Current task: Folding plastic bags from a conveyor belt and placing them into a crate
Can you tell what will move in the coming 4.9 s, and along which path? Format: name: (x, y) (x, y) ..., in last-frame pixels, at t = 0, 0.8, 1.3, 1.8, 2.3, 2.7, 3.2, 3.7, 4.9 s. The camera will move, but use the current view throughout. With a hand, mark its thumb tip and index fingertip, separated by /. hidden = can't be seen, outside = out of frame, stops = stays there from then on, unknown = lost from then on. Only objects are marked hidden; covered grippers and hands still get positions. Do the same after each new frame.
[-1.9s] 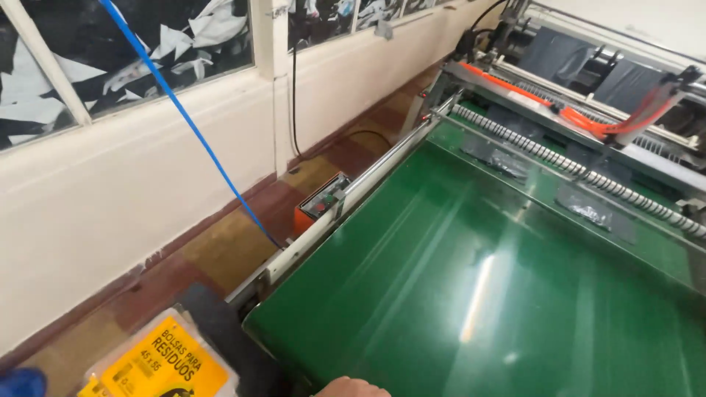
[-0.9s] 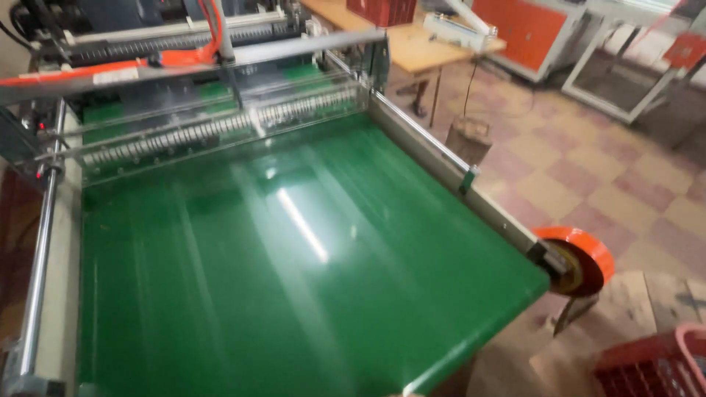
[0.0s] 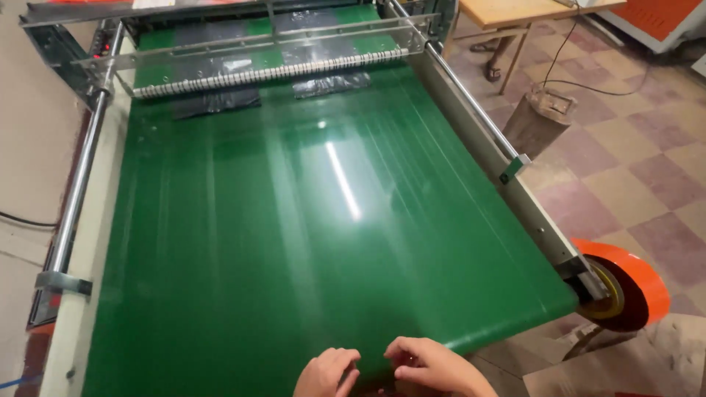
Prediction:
dark gray plastic bag: (322, 64) (322, 64) (397, 251) (391, 257) (384, 254) (378, 252) (382, 249) (382, 272) (404, 279)
left hand: (357, 371)/(357, 360) (405, 346)/(404, 327) (417, 381)/(403, 328) (385, 366)/(376, 366) (335, 226)/(330, 221) (327, 219)/(318, 211) (330, 232)/(357, 241) (332, 274)/(310, 260) (369, 251)/(374, 272)
right hand: (398, 373)/(388, 361) (462, 272)/(482, 258) (464, 305)/(484, 306) (496, 312)/(483, 294) (432, 220)/(440, 218) (407, 209)/(413, 184) (409, 214)/(411, 207) (438, 288)/(433, 277) (426, 307)/(418, 307)

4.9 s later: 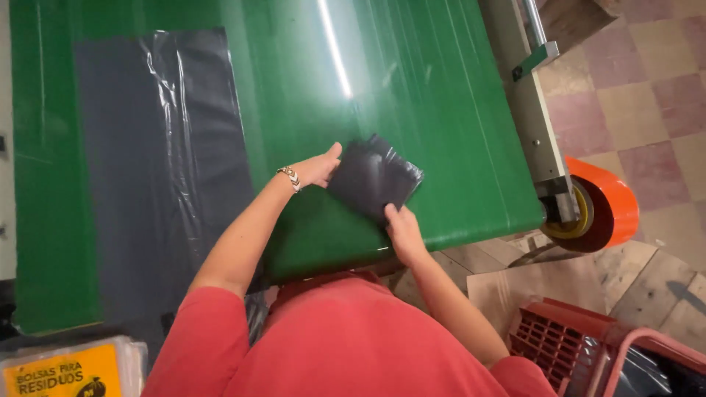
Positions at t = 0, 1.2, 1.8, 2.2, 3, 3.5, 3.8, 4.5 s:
long dark gray plastic bag: (165, 176) (169, 173) (163, 184) (180, 186) (209, 156) (193, 176) (191, 177) (236, 186)
left hand: (340, 143)/(345, 167) (225, 280)/(221, 264) (106, 313)/(112, 298) (82, 228)/(85, 221) (151, 125)/(148, 124) (56, 163)/(111, 160) (123, 215)/(94, 193) (177, 170)/(202, 203)
right hand: (393, 209)/(386, 208) (252, 259)/(205, 245) (216, 278)/(215, 270) (247, 212)/(267, 221) (220, 100)/(229, 82) (222, 179)/(211, 178) (232, 193)/(217, 187) (221, 241)/(202, 231)

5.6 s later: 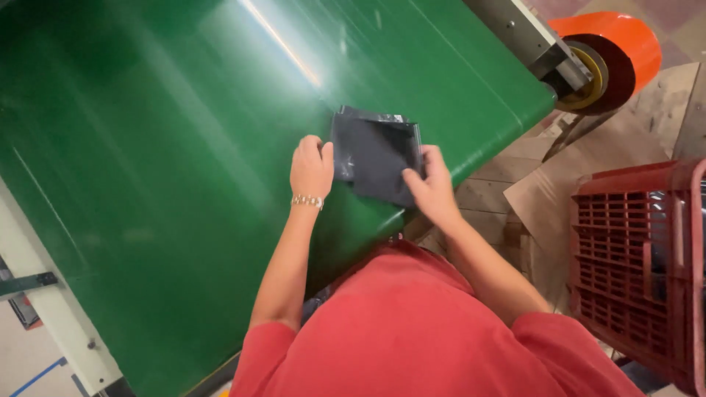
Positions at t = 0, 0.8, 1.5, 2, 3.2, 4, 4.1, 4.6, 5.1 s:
dark gray plastic bag: (346, 143) (369, 140) (401, 166) hidden hidden hidden hidden hidden hidden
long dark gray plastic bag: (385, 159) (369, 142) (407, 162) hidden hidden hidden hidden hidden hidden
left hand: (329, 144)/(320, 146) (340, 118)/(328, 131) (401, 164)/(380, 150) (348, 185)/(342, 178) (300, 228)/(295, 222) (216, 324)/(210, 317) (211, 331)/(207, 324) (245, 319)/(239, 310) (272, 282)/(282, 301)
right hand: (408, 170)/(413, 154) (386, 150)/(394, 135) (431, 147)/(421, 133) outside unknown

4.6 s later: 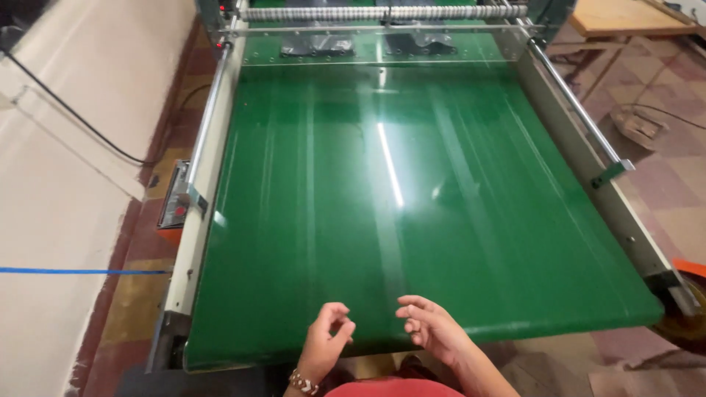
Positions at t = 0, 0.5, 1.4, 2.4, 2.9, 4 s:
dark gray plastic bag: (419, 43) (419, 43) (419, 43) (419, 43) (419, 43) (496, 224)
left hand: (350, 325)/(348, 315) (400, 306)/(399, 326) (446, 286)/(447, 300) (468, 325)/(459, 321) (486, 331)/(479, 304) (471, 309)/(462, 305)
right hand: (407, 307)/(402, 301) (528, 259)/(525, 285) (533, 269)/(526, 279) (537, 286)/(546, 274) (535, 255)/(560, 245) (598, 306)/(582, 278)

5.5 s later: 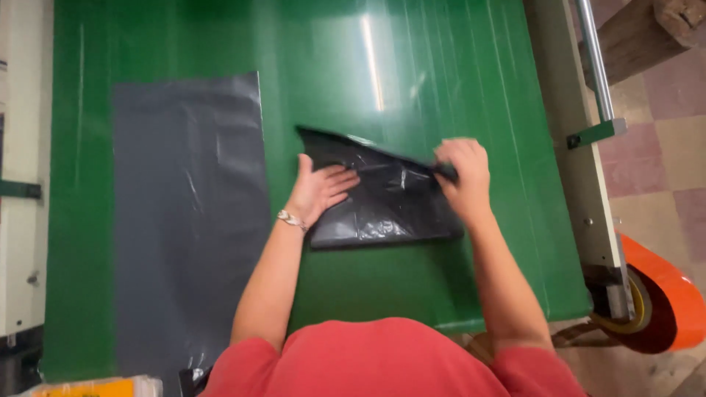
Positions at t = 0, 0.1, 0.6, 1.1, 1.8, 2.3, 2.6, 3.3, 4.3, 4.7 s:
dark gray plastic bag: (383, 193) (380, 206) (384, 212) (381, 209) (406, 226) (410, 219) stops
long dark gray plastic bag: (190, 221) (190, 221) (190, 221) (190, 221) (190, 221) (190, 221) (190, 221) (190, 231) (192, 232) (198, 236)
left hand: (303, 155)/(345, 168) (290, 162)/(339, 174) (354, 207)/(339, 180) (349, 253)/(339, 211) (374, 200)/(380, 218) (352, 250)/(334, 231) (272, 364)/(240, 320) (223, 346)/(219, 338) (250, 361)/(230, 340) (243, 350)/(232, 339)
right hand: (433, 170)/(436, 158) (443, 205)/(445, 199) (413, 223)/(412, 200) (418, 203)/(437, 170) (424, 258)/(419, 258) (423, 278)/(422, 271) (293, 332)/(279, 312) (249, 329)/(236, 292) (261, 342)/(267, 311) (270, 335)/(277, 310)

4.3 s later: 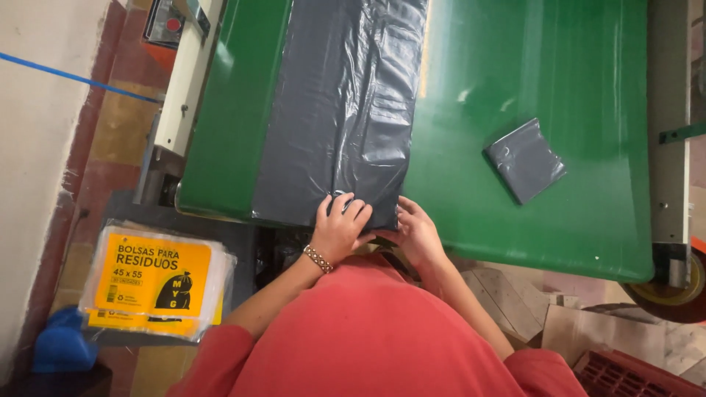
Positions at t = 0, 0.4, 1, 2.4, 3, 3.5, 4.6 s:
long dark gray plastic bag: (342, 110) (342, 118) (342, 111) (360, 116) (354, 110) (356, 118) (344, 128)
left hand: (376, 234)/(368, 208) (366, 227)/(367, 209) (369, 213)/(365, 208) (304, 94)/(308, 84) (320, 43)/(312, 19) (277, 45)/(321, 68) (314, 154)/(309, 114)
right hand: (398, 216)/(398, 197) (404, 214)/(403, 200) (388, 204)/(407, 188) (428, 136)/(424, 125) (404, 57)/(416, 34) (410, 97)/(406, 90) (377, 128)/(396, 97)

